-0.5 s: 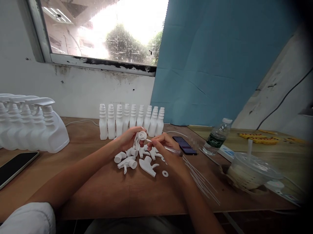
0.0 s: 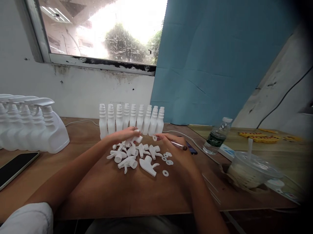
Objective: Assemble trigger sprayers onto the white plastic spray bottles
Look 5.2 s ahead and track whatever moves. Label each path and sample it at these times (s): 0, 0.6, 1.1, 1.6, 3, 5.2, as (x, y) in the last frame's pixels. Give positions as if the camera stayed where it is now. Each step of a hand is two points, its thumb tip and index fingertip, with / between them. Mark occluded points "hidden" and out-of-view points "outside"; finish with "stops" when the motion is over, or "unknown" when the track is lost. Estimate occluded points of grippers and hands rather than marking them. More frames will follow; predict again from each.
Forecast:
clear-handled screwdriver: (174, 144) (179, 149) (184, 149) (189, 139) (194, 149) (256, 152)
white plastic bottle: (56, 133) (56, 133) (56, 133) hidden (152, 171) (88, 124)
white trigger sprayer head: (136, 138) (133, 154) (130, 156) (130, 156) hidden hidden
white trigger sprayer head: (42, 102) (42, 102) (42, 102) hidden (178, 122) (233, 129)
white ring washer: (155, 138) (170, 150) stops
left hand: (141, 136)/(142, 137) (135, 159)/(140, 159) (97, 107)/(96, 102) unknown
right hand: (161, 137)/(156, 140) (169, 153)/(175, 156) (178, 150)/(183, 152) (178, 134)/(179, 139) (176, 131)/(176, 135) (217, 136)/(223, 142)

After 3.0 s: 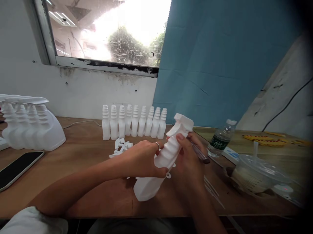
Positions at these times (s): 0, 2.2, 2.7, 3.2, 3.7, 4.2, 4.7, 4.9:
clear-handled screwdriver: (197, 151) (262, 156) (207, 139) (194, 141) (166, 155) (147, 188) (124, 201) (127, 192)
white plastic bottle: (156, 172) (93, 125) (98, 124) stops
white trigger sprayer head: (181, 124) (238, 132) (202, 128) (181, 127) (145, 144) (118, 187) (116, 177) (117, 172)
left hand: (168, 173)/(163, 158) (100, 119)/(95, 119) (106, 122)/(102, 122) unknown
right hand: (179, 133)/(179, 137) (221, 138)/(227, 145) (201, 132)/(200, 128) (183, 131)/(183, 130) (153, 144)/(150, 134) (127, 179)/(124, 172) (118, 198)/(114, 192) (119, 181)/(119, 181)

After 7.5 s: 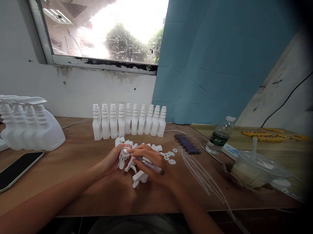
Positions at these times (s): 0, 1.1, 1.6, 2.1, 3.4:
clear-handled screwdriver: (148, 164) (174, 147) (175, 144) (175, 145) (202, 135)
white plastic bottle: (50, 131) (50, 131) (50, 131) (59, 126) (143, 142)
white trigger sprayer head: (124, 155) (109, 149) (108, 149) (108, 149) hidden
white trigger sprayer head: (33, 101) (33, 101) (33, 101) (44, 101) (192, 139)
left hand: (129, 144)/(129, 152) (112, 138)/(108, 143) unknown
right hand: (136, 161)/(131, 159) (164, 153)/(171, 159) (164, 149)/(169, 154) (165, 150)/(168, 155) (175, 138)/(175, 132)

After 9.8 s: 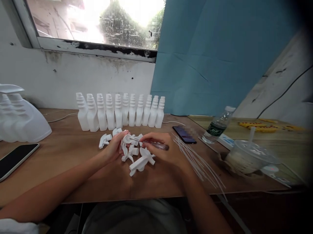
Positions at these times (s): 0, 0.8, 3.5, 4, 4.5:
clear-handled screwdriver: (155, 144) (153, 146) hidden hidden (252, 147)
white plastic bottle: (33, 124) (33, 124) (33, 124) (30, 119) (45, 112)
white trigger sprayer head: (127, 143) (126, 149) (110, 162) stops
white trigger sprayer head: (11, 90) (11, 90) (11, 90) (4, 89) (51, 67)
left hand: (130, 131)/(129, 140) (133, 138)/(129, 144) unknown
right hand: (145, 145)/(142, 144) (145, 148)/(144, 150) unknown

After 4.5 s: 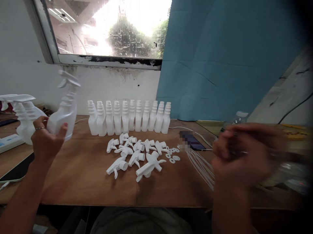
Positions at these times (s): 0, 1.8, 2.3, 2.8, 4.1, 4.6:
clear-handled screwdriver: (262, 155) (243, 152) (228, 138) (218, 129) (161, 146) (154, 150)
white plastic bottle: (63, 118) (61, 105) (79, 118) (83, 120) stops
white trigger sprayer head: (69, 80) (276, 115) (235, 118) (214, 120) (130, 142) (130, 141)
left hand: (70, 125)/(48, 117) (62, 117)/(53, 112) (82, 126)/(73, 122) (88, 129)/(79, 126) (131, 135)/(130, 141) (131, 137)/(127, 139)
right hand: (233, 128)/(231, 125) (258, 114)/(246, 119) unknown

